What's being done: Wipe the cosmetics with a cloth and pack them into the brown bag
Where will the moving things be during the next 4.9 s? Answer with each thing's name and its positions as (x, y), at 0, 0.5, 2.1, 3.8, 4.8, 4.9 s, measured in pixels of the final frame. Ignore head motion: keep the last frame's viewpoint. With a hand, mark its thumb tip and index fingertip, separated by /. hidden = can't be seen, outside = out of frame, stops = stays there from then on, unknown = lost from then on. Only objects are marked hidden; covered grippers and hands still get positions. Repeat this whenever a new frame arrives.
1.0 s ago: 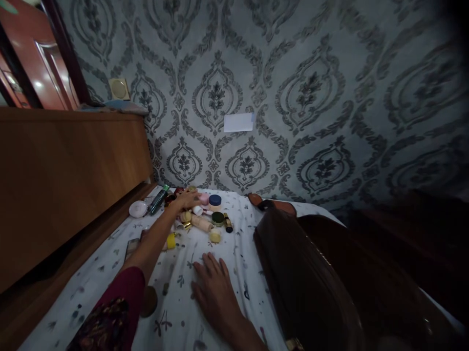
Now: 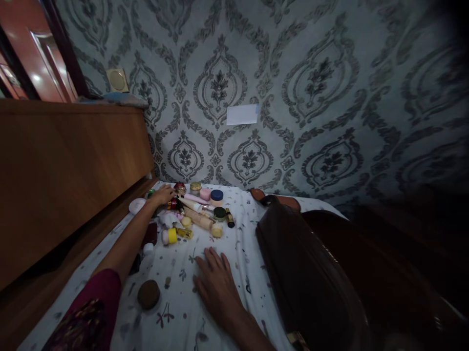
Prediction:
red jar with rose-gold lid: (180, 188) (180, 188) (180, 188) (180, 190) (184, 207) (191, 220)
green bottle: (152, 194) (151, 203) stops
jar with navy lid: (217, 197) (223, 197) (238, 203) stops
round jar with bronze lid: (149, 294) (149, 294) (205, 239) (211, 238) stops
small jar with yellow lid: (170, 236) hidden (175, 249) (194, 239) stops
left hand: (174, 192)/(175, 191) (230, 210)/(226, 194) (131, 213)/(138, 213) (151, 231)/(156, 229) (150, 199)/(145, 199) (157, 203)/(151, 201)
right hand: (197, 277)/(195, 260) (197, 276)/(195, 260) (173, 250)/(172, 238) (177, 191)/(176, 182) (178, 202)/(183, 199) (184, 215)/(189, 209)

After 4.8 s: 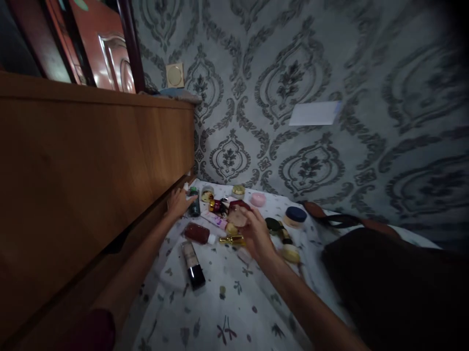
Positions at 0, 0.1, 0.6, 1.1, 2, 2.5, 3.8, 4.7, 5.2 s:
red jar with rose-gold lid: (238, 214) (250, 231) (293, 311) (324, 337) (333, 317) (331, 317) outside outside outside
white wiping cloth: hidden hidden hidden (223, 248) (211, 254) stops
green bottle: (194, 202) (197, 201) (196, 213) stops
left hand: (196, 198)/(190, 196) (202, 203)/(195, 200) (196, 207)/(200, 203) (227, 271)/(227, 260) (217, 196)/(216, 187) unknown
right hand: (241, 209)/(242, 205) (251, 225)/(251, 218) (289, 278)/(278, 280) (302, 295)/(288, 292) (292, 325)/(279, 279) (287, 316)/(281, 285) outside/(275, 314) outside/(275, 321) outside/(279, 311)

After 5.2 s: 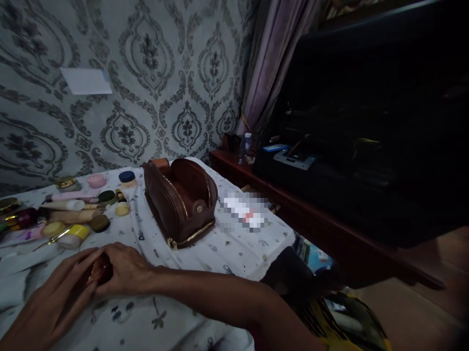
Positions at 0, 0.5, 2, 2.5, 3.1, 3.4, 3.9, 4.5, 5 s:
red jar with rose-gold lid: (100, 269) (94, 271) (88, 272) (93, 269) (98, 264) (97, 263) (100, 263) (91, 276) (100, 255)
white wiping cloth: (18, 273) (18, 273) (18, 273) outside (15, 265) (1, 272) (85, 262) (81, 265) (76, 269)
left hand: (90, 286)/(98, 254) (87, 287)/(93, 253) (87, 280)/(88, 257) (49, 261)/(54, 252) outside (2, 265)/outside (64, 274)/(70, 278) (75, 260)/(85, 265) (67, 262)/(81, 247)
right hand: (88, 296)/(92, 257) (84, 300)/(88, 258) (90, 282)/(81, 258) (86, 284)/(85, 256) (91, 279)/(90, 252) (91, 280)/(91, 251) (90, 282)/(91, 252) (85, 292)/(81, 265) (87, 274)/(95, 251)

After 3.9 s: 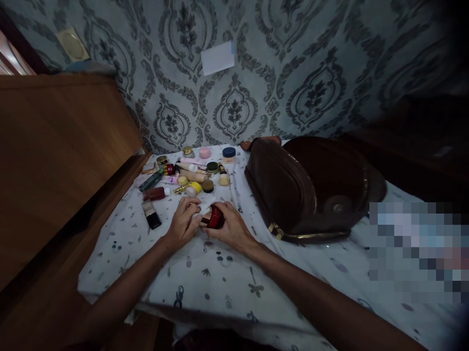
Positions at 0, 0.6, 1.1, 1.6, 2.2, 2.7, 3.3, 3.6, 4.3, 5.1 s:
white wiping cloth: (201, 212) (197, 212) (193, 213) (205, 202) (195, 212) stops
left hand: (200, 214)/(200, 219) (203, 208)/(204, 214) (198, 207)/(203, 200) (201, 214)/(209, 207) (195, 200)/(200, 214) (209, 216)/(208, 208) (204, 206)/(208, 212) (203, 204)/(207, 212) unknown

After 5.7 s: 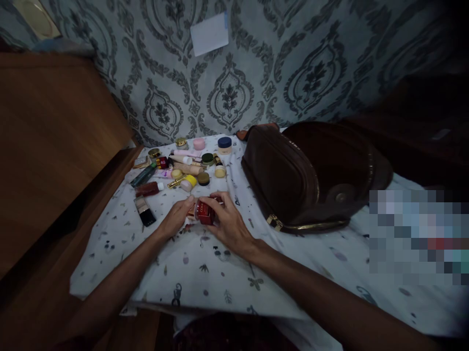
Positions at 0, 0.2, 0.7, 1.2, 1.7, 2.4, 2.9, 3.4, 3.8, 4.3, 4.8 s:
white wiping cloth: (190, 218) (188, 219) (189, 207) (186, 205) stops
left hand: (195, 195)/(200, 214) (194, 194)/(200, 213) (199, 202)/(203, 203) (199, 209)/(200, 192) (198, 205)/(201, 201) (198, 210)/(199, 198) (197, 212)/(199, 194) (198, 216)/(200, 197) (199, 219)/(199, 191) (199, 217)/(199, 195) (196, 208)/(199, 200)
right hand: (207, 221)/(197, 199) (208, 221)/(198, 198) (205, 219)/(200, 195) (201, 218)/(206, 197) (202, 219)/(204, 197) (200, 218)/(204, 196) (203, 218)/(205, 194) (201, 216)/(205, 196) (202, 210)/(203, 201) (201, 212)/(204, 199) (201, 219)/(205, 196)

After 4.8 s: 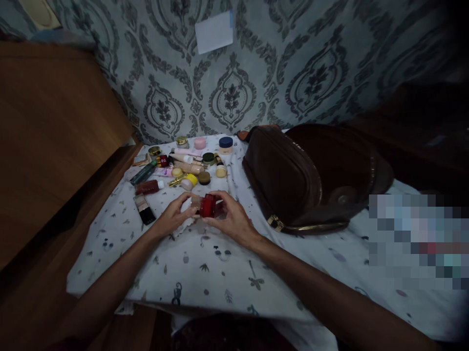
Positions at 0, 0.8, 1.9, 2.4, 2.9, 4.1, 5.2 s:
red jar with rose-gold lid: (207, 206) (208, 206) (209, 206) (210, 203) (210, 204) (212, 211) (218, 209)
white wiping cloth: (187, 208) (187, 208) (185, 221) (186, 209) (183, 221) (189, 217) (210, 199)
left hand: (198, 207)/(200, 200) (201, 218)/(200, 193) (200, 207)/(204, 194) (203, 211)/(201, 191) (201, 209)/(202, 190) (208, 216)/(208, 198) (209, 205)/(214, 195)
right hand: (202, 219)/(206, 195) (204, 209)/(205, 201) (203, 210)/(207, 197) (204, 209)/(206, 198) (204, 208)/(206, 199) (212, 194)/(204, 209) (206, 218)/(208, 202)

